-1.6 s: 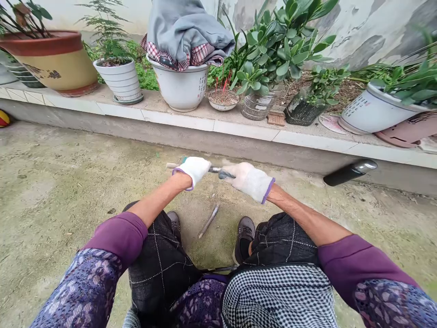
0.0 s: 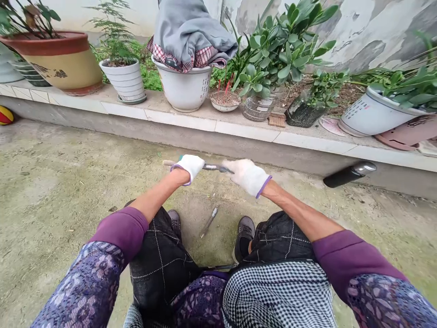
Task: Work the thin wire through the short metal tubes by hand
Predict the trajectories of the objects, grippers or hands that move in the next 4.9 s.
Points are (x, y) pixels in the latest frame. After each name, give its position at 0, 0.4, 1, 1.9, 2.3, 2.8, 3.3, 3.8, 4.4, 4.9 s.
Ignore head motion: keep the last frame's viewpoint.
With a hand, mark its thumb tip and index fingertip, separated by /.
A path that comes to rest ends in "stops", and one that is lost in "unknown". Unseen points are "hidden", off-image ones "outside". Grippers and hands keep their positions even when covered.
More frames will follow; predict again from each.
thick wire-wrapped rod: (199, 166) (217, 164) (213, 169) (202, 156) (202, 173) (196, 163) (203, 158) (210, 169) (206, 169) (202, 156)
thin wire-wrapped rod: (209, 221) (209, 217) (208, 212) (205, 206) (203, 203) (203, 200) (204, 197) (206, 195) (212, 193) (212, 192)
left hand: (198, 168)/(199, 170) (216, 169)/(215, 169) (212, 171)/(213, 172) (205, 160)/(207, 161) (205, 176)/(206, 178) (199, 163)/(201, 164) (208, 164)/(210, 164) (213, 169)/(216, 169) (208, 171)/(209, 172) (205, 158)/(205, 158)

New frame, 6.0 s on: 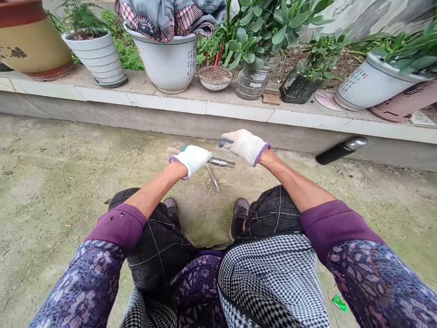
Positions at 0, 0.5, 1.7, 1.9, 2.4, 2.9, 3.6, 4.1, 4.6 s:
thick wire-wrapped rod: (201, 159) (197, 146) (208, 151) (204, 142) (220, 160) (236, 140) (230, 160) (225, 153) (221, 145)
thin wire-wrapped rod: (212, 177) (214, 176) (217, 180) (217, 180) (234, 177) (246, 170) (252, 178) (249, 179) (247, 180)
left hand: (202, 159)/(203, 160) (201, 149)/(202, 149) (210, 154)/(211, 154) (209, 146)/(210, 146) (226, 163)/(225, 165) (246, 146)/(242, 145) (243, 170)/(237, 173) unknown
right hand: (224, 145)/(222, 147) (212, 158)/(210, 161) (228, 145)/(224, 148) (221, 152)/(218, 157) (250, 152)/(244, 155) (248, 155)/(246, 157) (243, 162)/(238, 159) (238, 168)/(236, 173) (234, 157)/(232, 158)

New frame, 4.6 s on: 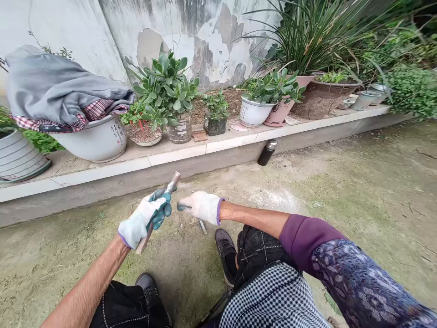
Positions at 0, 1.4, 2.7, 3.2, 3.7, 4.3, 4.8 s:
thick wire-wrapped rod: (160, 210) (169, 204) (163, 211) (153, 209) (158, 223) (168, 243) (143, 210)
thin wire-wrapped rod: (203, 226) (193, 221) (195, 221) (199, 225) (201, 223) (196, 230) (196, 227)
left hand: (174, 198)/(174, 197) (174, 210)/(182, 214) (174, 217)/(173, 217) (158, 215)/(158, 213) (168, 228)/(167, 225) (177, 247)/(192, 253) (155, 210)/(152, 216)
right hand: (182, 209)/(183, 210) (174, 188)/(177, 191) (186, 203)/(185, 207) (176, 204)/(180, 205) (174, 206)/(177, 210) (166, 219)/(168, 221) (169, 215)/(171, 214)

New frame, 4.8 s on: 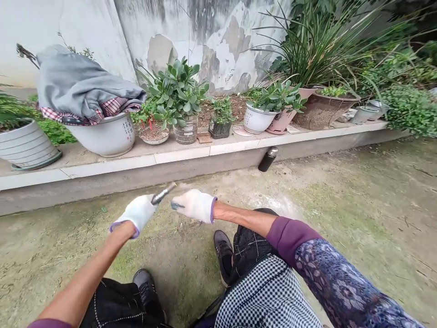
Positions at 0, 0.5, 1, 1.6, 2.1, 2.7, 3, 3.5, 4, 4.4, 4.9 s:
thick wire-wrapped rod: (150, 203) (152, 201) (163, 217) (154, 203) (163, 218) (163, 217) (154, 209) (155, 205) (168, 220) (156, 204) (166, 210)
thin wire-wrapped rod: (201, 222) (200, 221) (200, 218) (196, 221) (202, 215) (199, 217) (199, 221) (198, 228) (205, 233) stops
left hand: (161, 204)/(159, 210) (165, 201)/(162, 206) (166, 219)/(169, 219) (167, 206)/(163, 207) (171, 219)/(173, 220) (166, 221)/(170, 221) (162, 212)/(163, 212) (167, 206)/(167, 208) (169, 222)/(172, 221) (164, 203)/(164, 205) (172, 213)/(173, 214)
right hand: (175, 208)/(177, 209) (173, 204)/(174, 208) (180, 205)/(179, 208) (175, 208)/(173, 212) (182, 199)/(181, 202) (181, 207)/(181, 210) (173, 219)/(175, 223) (177, 208)/(178, 212) (181, 196)/(182, 198) (175, 213)/(177, 215) (182, 199)/(181, 202)

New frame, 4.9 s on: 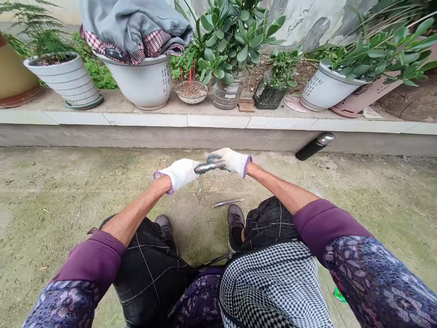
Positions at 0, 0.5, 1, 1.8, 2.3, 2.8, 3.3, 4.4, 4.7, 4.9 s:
thick wire-wrapped rod: (194, 169) (189, 175) (181, 167) (188, 171) (191, 161) (191, 175) (185, 164) (193, 170) (190, 162) (183, 166)
thin wire-wrapped rod: (227, 202) (227, 203) (223, 205) (223, 205) (223, 205) (220, 206) stops
left hand: (200, 174)/(199, 175) (191, 177)/(193, 178) (186, 166)/(187, 168) (190, 173)/(191, 174) (202, 167)/(202, 168) (194, 181)/(194, 181) (191, 168)/(190, 169) (197, 172)/(199, 173) (196, 165)/(195, 166) (188, 167)/(189, 168)
right hand: (212, 162)/(209, 166) (210, 167)/(209, 170) (203, 172)/(204, 174) (208, 171)/(209, 173) (208, 160)/(209, 164) (211, 166)/(208, 169) (203, 173)/(205, 177) (215, 160)/(212, 163) (207, 169)/(207, 174) (208, 168)/(209, 171)

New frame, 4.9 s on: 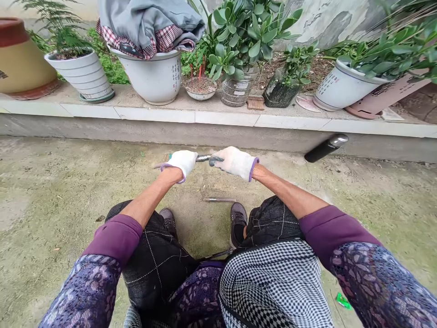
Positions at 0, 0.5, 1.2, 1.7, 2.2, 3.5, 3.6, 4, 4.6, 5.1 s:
thick wire-wrapped rod: (189, 160) (194, 151) (196, 155) (195, 160) (195, 169) (189, 149) (187, 151) (194, 153) (196, 166) (190, 161)
thin wire-wrapped rod: (220, 200) (220, 200) (219, 197) (221, 197) (221, 202) (215, 201) (214, 201) (211, 200) (211, 206) (212, 209)
left hand: (193, 161)/(194, 163) (205, 156)/(204, 155) (205, 159)/(206, 159) (201, 164)/(203, 163) (197, 169)/(198, 170) (196, 153)/(198, 152) (192, 154)/(195, 154) (202, 159)/(204, 157) (201, 170)/(201, 170) (195, 163)/(196, 164)
right hand: (214, 163)/(214, 167) (212, 157)/(212, 160) (217, 158)/(216, 161) (214, 155)/(211, 158) (213, 163)/(214, 165) (205, 157)/(205, 160) (203, 163)/(204, 167) (214, 153)/(212, 156) (213, 154)/(212, 157) (206, 166)/(209, 169)

